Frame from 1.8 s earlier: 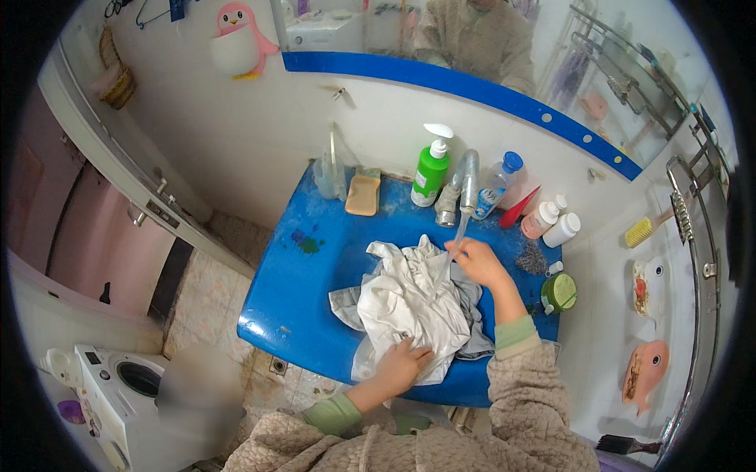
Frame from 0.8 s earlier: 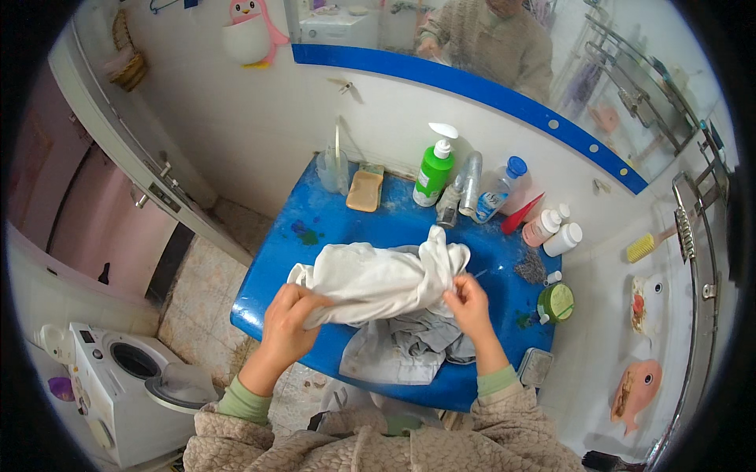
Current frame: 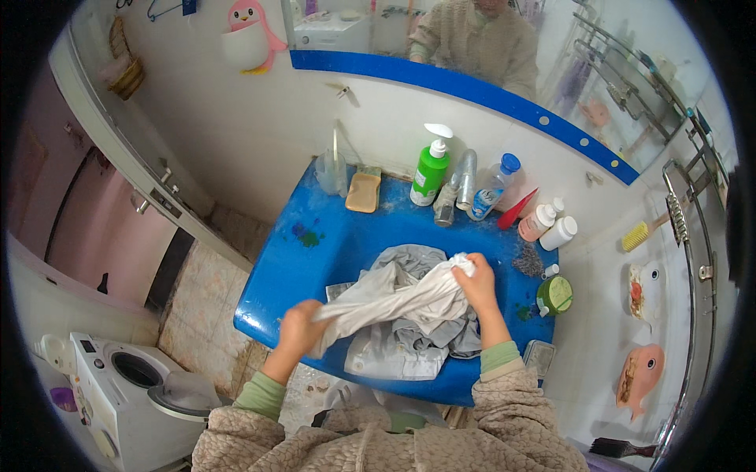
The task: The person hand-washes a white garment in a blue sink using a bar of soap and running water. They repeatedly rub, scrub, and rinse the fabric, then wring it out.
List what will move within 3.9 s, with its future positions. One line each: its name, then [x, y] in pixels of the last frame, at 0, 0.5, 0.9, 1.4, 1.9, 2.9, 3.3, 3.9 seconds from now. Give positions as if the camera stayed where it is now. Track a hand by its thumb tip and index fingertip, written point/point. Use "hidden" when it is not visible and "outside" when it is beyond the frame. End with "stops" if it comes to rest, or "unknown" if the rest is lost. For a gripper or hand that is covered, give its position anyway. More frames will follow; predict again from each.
white garment: [396, 301] [376, 309] [383, 307] [383, 292] [372, 298] [368, 296] [365, 286] [353, 301]
left hand: [328, 318]/[320, 307] [305, 312]/[301, 292] [367, 296]/[365, 286] [331, 272]/[335, 271] [337, 297]/[329, 274] [320, 348]/[321, 312] [250, 266]/[251, 257] [316, 315]/[322, 303]
right hand: [454, 269]/[465, 259] [448, 295]/[451, 279] [441, 280]/[441, 269] [452, 264]/[453, 252] [440, 303]/[441, 291] [452, 282]/[447, 269] [510, 260]/[507, 222] [465, 317]/[468, 303]

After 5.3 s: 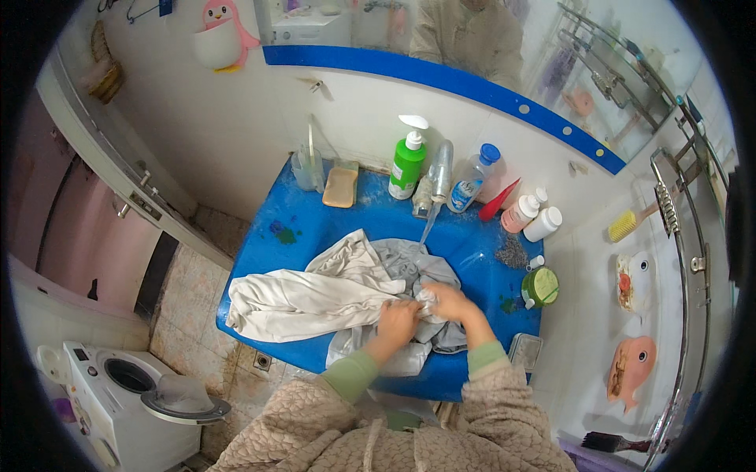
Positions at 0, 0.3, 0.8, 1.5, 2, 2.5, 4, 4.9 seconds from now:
white garment: [325, 297] [323, 297] [323, 296] [317, 296] [351, 283] [398, 272] [386, 263] [342, 304]
left hand: [416, 319]/[419, 305] [402, 316]/[398, 296] [435, 264]/[432, 247] [412, 226]/[402, 216] [376, 284]/[384, 258] [415, 288]/[415, 254] [360, 291]/[373, 275] [325, 321]/[328, 303]
right hand: [432, 309]/[420, 283] [434, 303]/[433, 286] [435, 256]/[432, 245] [421, 241]/[413, 241] [527, 236]/[519, 242] [456, 248]/[454, 246] [423, 225]/[424, 207] [455, 290]/[452, 283]

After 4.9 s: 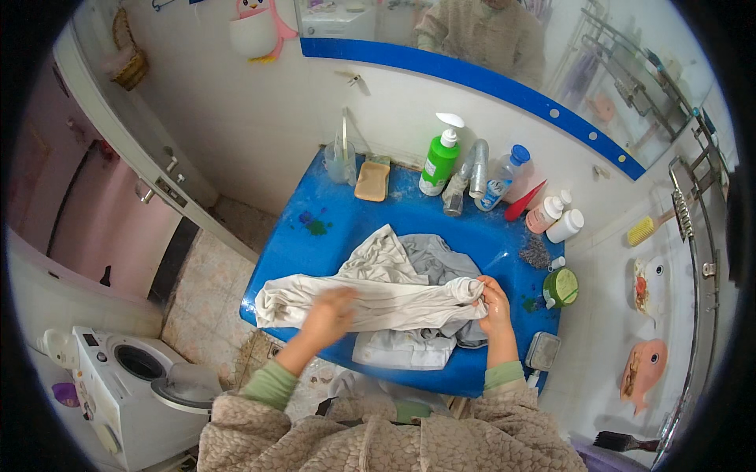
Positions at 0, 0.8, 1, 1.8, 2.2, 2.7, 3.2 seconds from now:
white garment: [369, 297] [337, 284] [328, 288] [313, 297] [328, 295] [326, 294] [335, 290]
yellow bar of soap: [372, 181] [370, 182] [370, 181] [355, 259] [337, 283] [316, 310] [320, 307]
left hand: [352, 313]/[355, 296] [311, 300]/[332, 281] [308, 305]/[336, 285] [314, 298]/[328, 280] [322, 302]/[339, 284] [312, 300]/[334, 283] [326, 300]/[345, 288]
right hand: [478, 286]/[476, 279] [369, 203]/[391, 172] [364, 203]/[385, 167] [356, 267]/[360, 234] [322, 306]/[323, 283] [319, 319]/[317, 297] [321, 314]/[329, 296]

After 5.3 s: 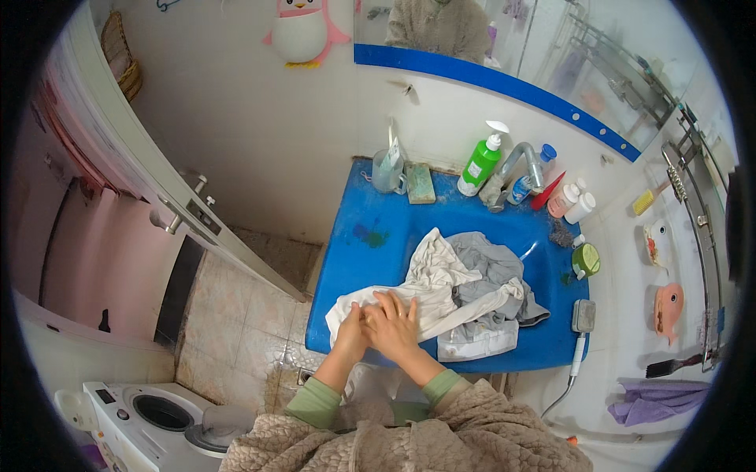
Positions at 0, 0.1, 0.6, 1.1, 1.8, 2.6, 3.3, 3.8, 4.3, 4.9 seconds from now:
white garment: [408, 295] [397, 302] [394, 307] [401, 305] [413, 301] [408, 303] [392, 311] [389, 310] [414, 299] [418, 302]
yellow bar of soap: hidden hidden [407, 295] [450, 290] [379, 316] [352, 321] [422, 286] [413, 281] [376, 308] [424, 313]
left hand: [356, 306]/[374, 310] [363, 304]/[376, 307] [372, 308]/[378, 316] [359, 302]/[368, 309] [340, 305]/[351, 308] [334, 303]/[347, 300] [335, 305]/[348, 301] [335, 301]/[349, 297] [336, 301]/[349, 297] [490, 326]/[496, 322]
right hand: [371, 319]/[377, 302] [391, 303]/[400, 291] [395, 301]/[411, 282] [425, 295]/[440, 278] [378, 319]/[382, 301] [345, 320]/[348, 307] [410, 289]/[419, 276] [399, 282]/[412, 269] [367, 306]/[374, 291] [492, 288]/[477, 273]

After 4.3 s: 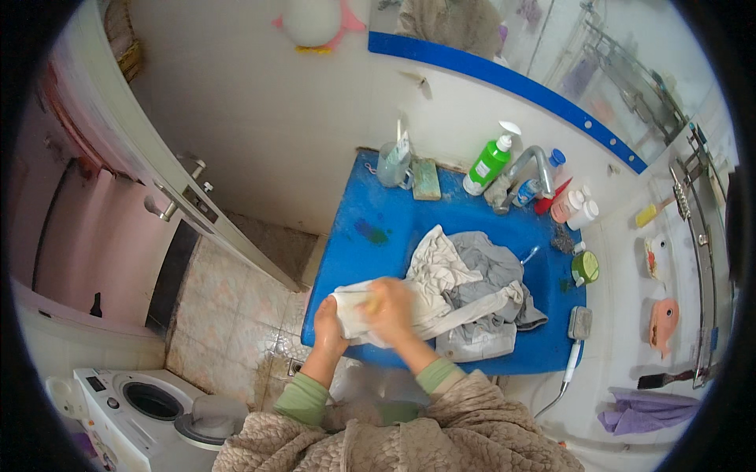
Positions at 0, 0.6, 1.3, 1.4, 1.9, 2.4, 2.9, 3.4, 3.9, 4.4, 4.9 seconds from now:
white garment: [411, 297] [416, 301] [412, 303] [414, 303] [416, 301] [413, 303] [409, 302] [409, 302] [410, 302] [420, 304] [437, 307]
yellow bar of soap: [372, 306] [422, 313] [487, 319] [465, 315] [474, 285] [486, 272] [460, 291] [463, 290] [467, 299] [520, 317] [545, 345]
left hand: [331, 296]/[344, 293] [489, 330]/[495, 325] [447, 290]/[476, 280] [461, 301]/[478, 288] [463, 300]/[478, 279] [446, 290]/[472, 281] [435, 295]/[460, 284] [434, 294]/[463, 284] [447, 298]/[472, 286] [459, 296]/[473, 282] [510, 330]/[513, 324]
right hand: [363, 303]/[371, 288] [491, 290]/[476, 273] [474, 318]/[489, 292] [454, 319]/[470, 294] [464, 287]/[474, 271] [484, 277]/[484, 267] [447, 295]/[464, 271] [451, 294]/[468, 270] [453, 304]/[472, 275] [529, 306]/[518, 287] [549, 340]/[543, 315]

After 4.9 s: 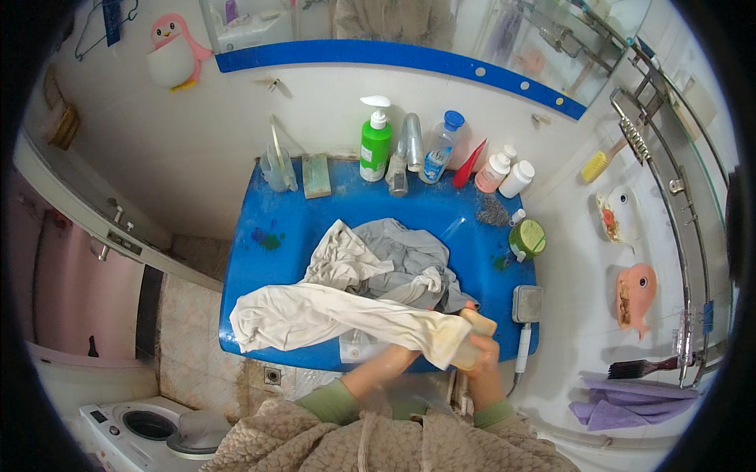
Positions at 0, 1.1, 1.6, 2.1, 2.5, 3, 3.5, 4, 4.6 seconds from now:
white garment: [337, 307] [323, 309] [325, 306] [322, 310] [333, 306] [340, 314] [339, 310] [335, 312] [343, 300]
yellow bar of soap: [471, 339] [390, 295] [301, 316] [349, 330] [464, 329] [459, 345] [481, 348] [456, 319] [513, 305]
left hand: [424, 325]/[435, 316] [310, 322]/[306, 297] [275, 349]/[278, 340] [306, 334]/[303, 326] [321, 321]/[317, 315] [312, 335]/[307, 328] [322, 316]/[320, 307] [314, 316]/[314, 311] [315, 294]/[313, 283]
right hand: [473, 333]/[467, 305] [376, 296]/[386, 279] [301, 325]/[300, 309] [343, 341]/[346, 317] [480, 312]/[474, 301] [461, 328]/[454, 316] [498, 330]/[492, 318] [447, 302]/[441, 292] [524, 294]/[522, 266]

